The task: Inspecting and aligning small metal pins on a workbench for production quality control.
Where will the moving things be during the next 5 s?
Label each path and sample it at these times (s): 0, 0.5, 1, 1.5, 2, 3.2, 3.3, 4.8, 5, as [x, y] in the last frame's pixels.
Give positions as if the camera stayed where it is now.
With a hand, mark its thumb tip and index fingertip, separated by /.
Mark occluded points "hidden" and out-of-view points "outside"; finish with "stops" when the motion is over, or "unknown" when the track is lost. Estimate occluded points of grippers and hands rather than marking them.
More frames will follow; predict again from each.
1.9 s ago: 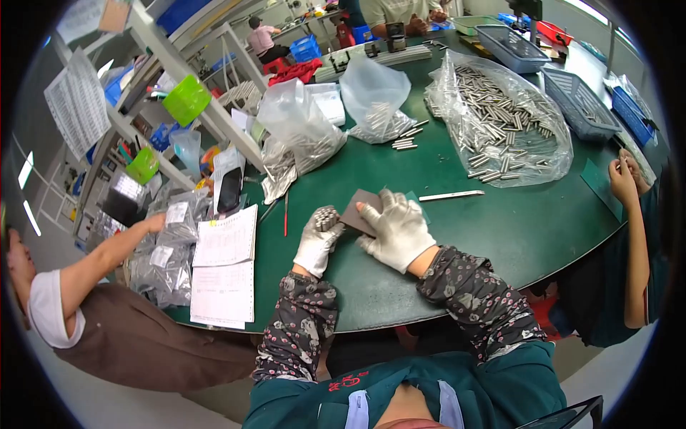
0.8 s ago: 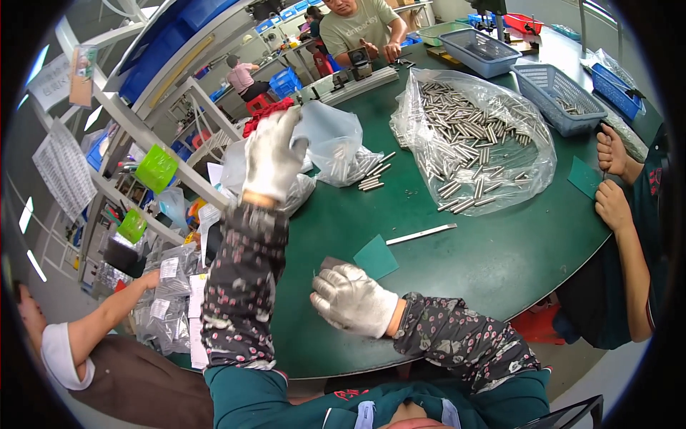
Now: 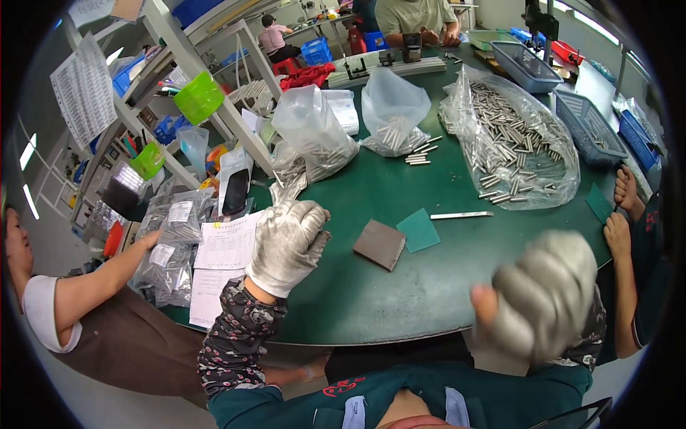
small translucent bag of pins: [394, 113] [394, 113] [381, 96] [387, 109] stops
single metal pin: hidden hidden hidden hidden hidden hidden hidden [422, 203] [405, 221]
handful of metal pins: [418, 157] [418, 157] [418, 157] [418, 157] [420, 169] [421, 192] [422, 191] [427, 194] [427, 194]
left hand: [322, 237]/[323, 218] [364, 124]/[377, 96] [333, 78]/[335, 75] [339, 103]/[341, 103] [368, 131]/[371, 101] [399, 226]/[390, 202] [396, 227]/[389, 204] [404, 227]/[398, 207] [410, 231]/[403, 215]
right hand: [489, 294]/[489, 288] [438, 123]/[416, 102] [401, 60]/[404, 54] [431, 137]/[436, 114] [423, 178]/[422, 164] [438, 196]/[434, 189] [437, 197]/[432, 190] [420, 216]/[425, 207] [407, 229]/[408, 217]

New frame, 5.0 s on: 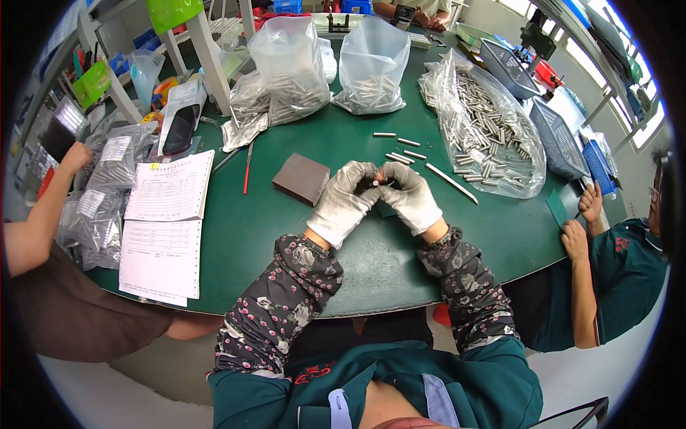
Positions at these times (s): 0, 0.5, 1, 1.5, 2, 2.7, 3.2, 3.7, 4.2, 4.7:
single metal pin: [376, 182] [371, 181] [369, 180] [366, 182] [374, 182] [289, 160] [284, 162] [268, 155] [229, 167] [226, 163]
left hand: [381, 194]/[376, 175] [375, 193]/[371, 180] [372, 189]/[366, 178] [359, 176]/[362, 174] [359, 173]/[358, 172] [275, 155]/[288, 154] [290, 164]/[283, 151] [271, 163]/[267, 151] [216, 169]/[218, 163] [270, 173]/[268, 163]
right hand: [376, 191]/[378, 179] [371, 193]/[370, 181] [370, 195]/[366, 186] [375, 191]/[369, 185] [394, 175]/[382, 177] [405, 169]/[398, 169] [401, 176]/[395, 175] [404, 178]/[400, 176] [405, 180]/[404, 176] [410, 174]/[409, 170]

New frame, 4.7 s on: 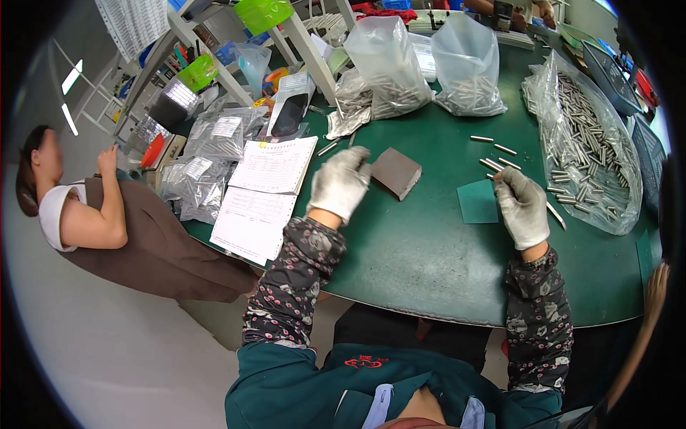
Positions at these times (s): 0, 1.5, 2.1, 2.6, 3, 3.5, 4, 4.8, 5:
left hand: [364, 165]/[364, 155] [426, 194]/[424, 181] [423, 192]/[423, 182] [420, 192]/[421, 181] [413, 191]/[416, 180] [409, 194]/[412, 186] [457, 180]/[468, 163] [477, 167]/[475, 164] [478, 168]/[478, 164]
right hand: [498, 184]/[497, 180] [503, 199]/[501, 195] [496, 209]/[495, 202] [492, 211]/[491, 206] [493, 200]/[496, 197] [519, 178]/[519, 175] [521, 191]/[518, 190] [510, 209]/[510, 206] [516, 187]/[516, 186]

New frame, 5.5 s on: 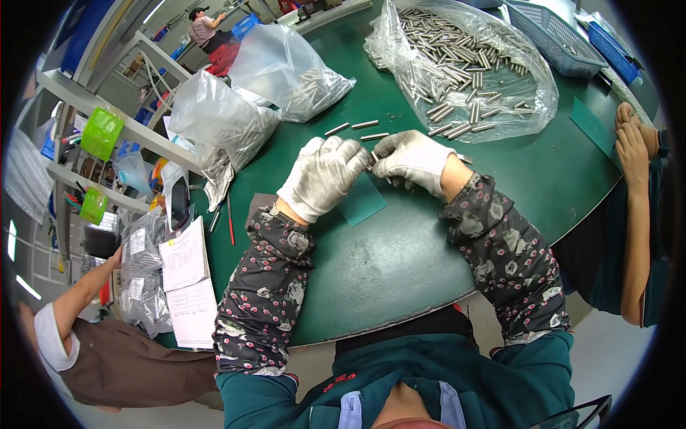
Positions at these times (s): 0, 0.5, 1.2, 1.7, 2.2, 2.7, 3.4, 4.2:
handful of metal pins: [370, 160] [339, 167] [334, 230] [347, 226] [353, 225] [355, 226] [362, 236] [347, 239]
few metal pins: [360, 129] [360, 129] [360, 129] [360, 129] [362, 123] [356, 116] [325, 148] [341, 187]
left hand: [352, 171]/[359, 159] [336, 167]/[341, 159] [328, 231]/[324, 213] [340, 237]/[336, 221] [345, 236]/[339, 221] [347, 238]/[340, 223] [354, 244]/[346, 232] [331, 230]/[332, 212]
right hand: [375, 174]/[376, 171] [356, 182]/[353, 172] [355, 231]/[357, 225] [384, 127]/[383, 123] [373, 119]/[377, 110] [372, 114]/[374, 109] [334, 159]/[336, 155] [347, 193]/[346, 184]

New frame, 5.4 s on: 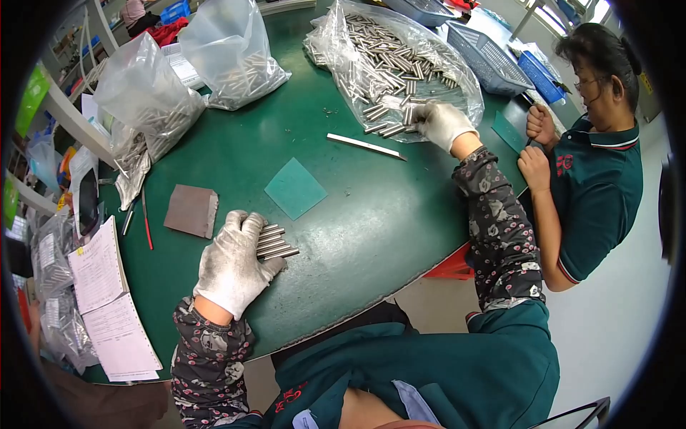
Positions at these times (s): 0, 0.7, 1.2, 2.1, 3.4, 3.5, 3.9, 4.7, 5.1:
left hand: [275, 263]/[259, 224] [273, 264]/[259, 225] [277, 266]/[262, 226] [278, 263]/[262, 227] [284, 250]/[261, 208] [285, 251]/[262, 206] [284, 265]/[267, 213] unknown
right hand: [419, 125]/[414, 119] [411, 131]/[408, 126] [399, 126]/[395, 118] [412, 143]/[380, 124] [289, 207]/[281, 197] [290, 209]/[281, 200] [411, 134]/[411, 128] [391, 112]/[384, 107] [386, 106]/[392, 104]

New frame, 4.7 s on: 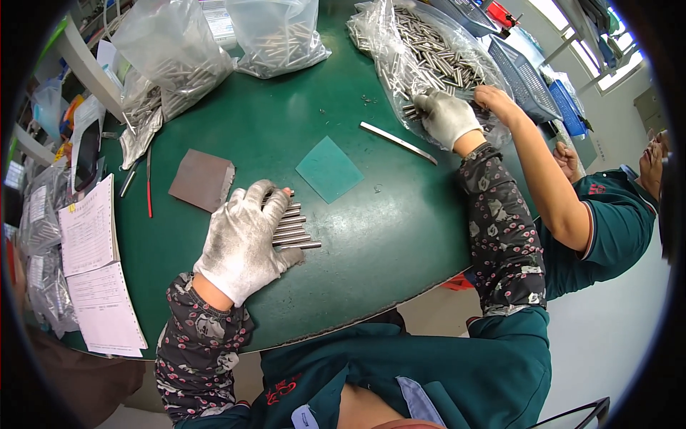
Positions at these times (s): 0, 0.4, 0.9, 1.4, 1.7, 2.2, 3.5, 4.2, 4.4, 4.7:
handful of metal pins: [294, 228] [291, 228] [294, 227] [297, 224] [296, 225] [298, 226] [289, 213] [284, 215] stops
right hand: [428, 113]/[422, 105] [424, 105]/[429, 104] [420, 101]/[429, 96] [421, 97]/[432, 93] [429, 95]/[429, 93] [414, 113]/[409, 109] [303, 166]/[291, 166] [329, 151]/[314, 145] [441, 127]/[434, 119] [460, 128]/[457, 124]

